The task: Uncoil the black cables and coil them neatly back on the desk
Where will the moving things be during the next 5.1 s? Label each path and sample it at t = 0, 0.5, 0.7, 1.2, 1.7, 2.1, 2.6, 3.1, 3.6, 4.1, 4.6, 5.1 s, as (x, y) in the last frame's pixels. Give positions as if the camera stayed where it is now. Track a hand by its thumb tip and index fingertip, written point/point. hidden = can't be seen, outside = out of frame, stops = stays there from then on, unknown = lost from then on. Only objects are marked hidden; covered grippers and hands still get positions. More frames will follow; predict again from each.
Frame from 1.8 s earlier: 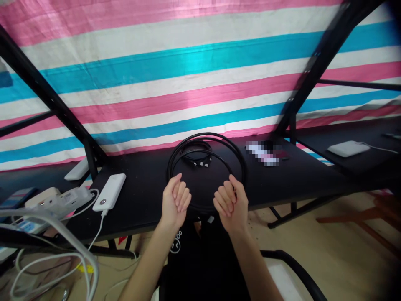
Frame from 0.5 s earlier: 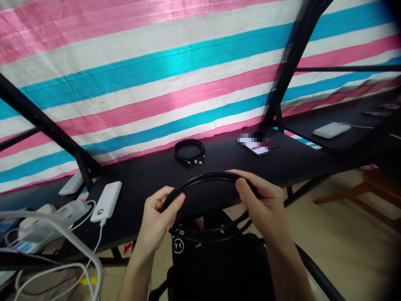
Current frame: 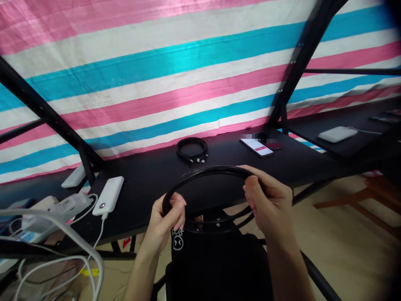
black coiled cable: (211, 198) (201, 186) (193, 169) (191, 149) stops
left hand: (183, 200)/(185, 206) (171, 181)/(165, 211) (168, 166)/(167, 190) (176, 145)/(178, 148) (187, 148)/(179, 145) (179, 150)/(178, 149) (177, 162)/(179, 164) (183, 165)/(182, 167) stops
right hand: (245, 175)/(236, 167) (223, 169)/(216, 165) (206, 165)/(200, 166) (205, 133)/(203, 136) (203, 144)/(203, 138) (209, 144)/(207, 141) (212, 147)/(213, 146) (209, 153)/(210, 151) stops

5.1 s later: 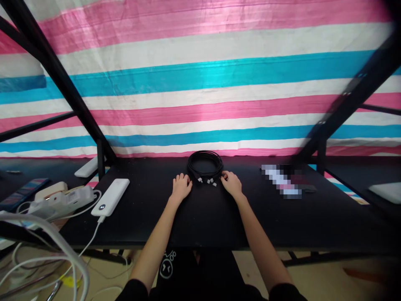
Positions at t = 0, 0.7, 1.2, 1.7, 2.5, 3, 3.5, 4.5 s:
black coiled cable: (206, 166) (206, 166) (206, 166) (206, 166) (158, 170) (149, 170) (135, 159) (214, 194)
black coiled cable: (206, 168) (206, 168) (206, 168) (207, 168) (158, 172) (150, 173) stops
black coiled cable: (206, 170) (206, 170) (206, 170) (207, 170) (158, 173) (150, 175) stops
left hand: (191, 182)/(189, 183) (190, 180)/(188, 180) (193, 175)/(194, 172) (222, 177)/(220, 167) (169, 178)/(168, 170) (158, 175)/(155, 171) (138, 153)/(136, 151) (209, 196)/(215, 192)
right hand: (220, 176)/(222, 174) (220, 176)/(222, 174) (226, 173)/(228, 172) (228, 173)/(230, 171) (225, 175)/(227, 174) (226, 176)/(227, 175) (228, 177)/(226, 176) (249, 201)/(230, 187)

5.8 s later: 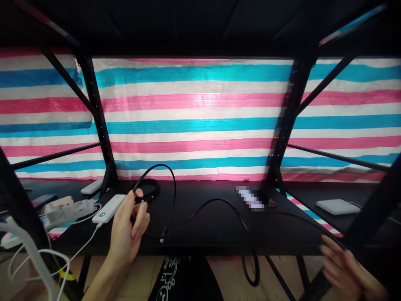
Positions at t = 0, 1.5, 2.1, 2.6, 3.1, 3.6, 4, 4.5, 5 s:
black coiled cable: (216, 209) (198, 216) (165, 217) (157, 209) (162, 205) (158, 222) (167, 219) (168, 204) (177, 205)
left hand: (134, 192)/(144, 197) (189, 213)/(186, 190) (165, 206)/(161, 211) (140, 193)/(141, 204) (140, 196)/(137, 210) (146, 205)/(154, 201) (153, 210)/(158, 206) (151, 201)/(142, 223) (161, 198)/(155, 210)
right hand: (324, 237)/(307, 227) (202, 211)/(195, 205) (172, 203)/(171, 204) (169, 199)/(167, 205) (180, 201)/(188, 218) (180, 206)/(174, 204) (186, 203)/(185, 199) (180, 204)/(177, 207) (196, 200)/(196, 209)

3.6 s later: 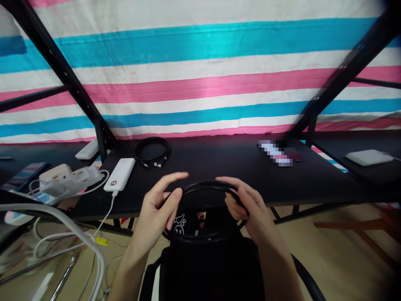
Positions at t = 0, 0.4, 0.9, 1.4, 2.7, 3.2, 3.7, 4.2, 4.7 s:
black coiled cable: (204, 211) (213, 203) (204, 179) (220, 180) (249, 166) (232, 156) (218, 137) (209, 143) (195, 145)
left hand: (179, 188)/(185, 179) (189, 191)/(191, 182) (176, 174)/(173, 204) (194, 172)/(188, 189) (137, 164)/(137, 153) (120, 150)/(117, 175) (62, 150)/(62, 176) unknown
right hand: (234, 187)/(217, 181) (243, 181)/(234, 174) (228, 181)/(220, 182) (251, 174)/(246, 183) (366, 186)/(367, 176) (329, 129)/(321, 129) (336, 137)/(335, 138) (319, 127)/(306, 132) (216, 141)/(200, 140)

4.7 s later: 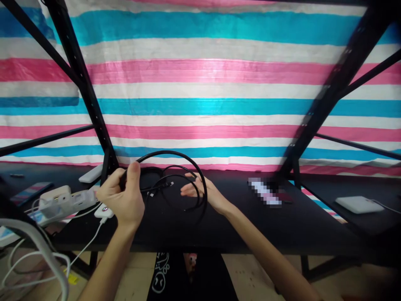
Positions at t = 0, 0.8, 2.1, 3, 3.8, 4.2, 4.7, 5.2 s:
black coiled cable: (175, 180) (195, 183) (189, 190) (200, 217) (196, 199) (193, 192) (193, 212) (197, 226)
left hand: (134, 163)/(129, 190) (173, 183)/(148, 204) (175, 179)/(171, 188) (187, 192)/(192, 211) (176, 181)/(164, 202) (174, 183)/(162, 204) (183, 192)/(168, 212) (196, 209)/(188, 214)
right hand: (195, 177)/(186, 175) (216, 167)/(202, 164) (213, 180)/(209, 185) (209, 192)/(202, 195) (219, 177)/(216, 185) (216, 184)/(229, 208) (209, 193)/(212, 189) (204, 206)/(200, 206)

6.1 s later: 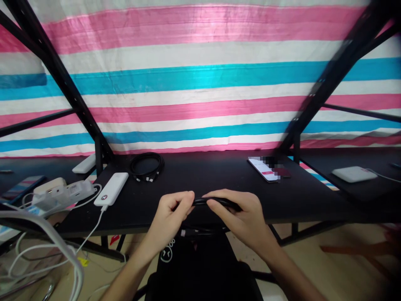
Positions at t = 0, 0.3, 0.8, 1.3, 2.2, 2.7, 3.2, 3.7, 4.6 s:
black coiled cable: (207, 217) (208, 218) (195, 194) (201, 175) (204, 162) (203, 164) (205, 163) stops
left hand: (194, 191)/(182, 216) (195, 196)/(183, 221) (164, 170)/(159, 195) (191, 162)/(184, 172) (194, 162)/(188, 159) (196, 167)/(186, 161) (200, 167)/(189, 165) (197, 164)/(188, 159) (154, 160)/(150, 160)
right hand: (209, 197)/(203, 201) (212, 194)/(204, 200) (217, 172)/(226, 194) (214, 170)/(216, 167) (220, 158)/(220, 158) (217, 163)/(218, 161) (216, 165)/(216, 166) (218, 159)/(220, 158) (222, 157)/(221, 156)

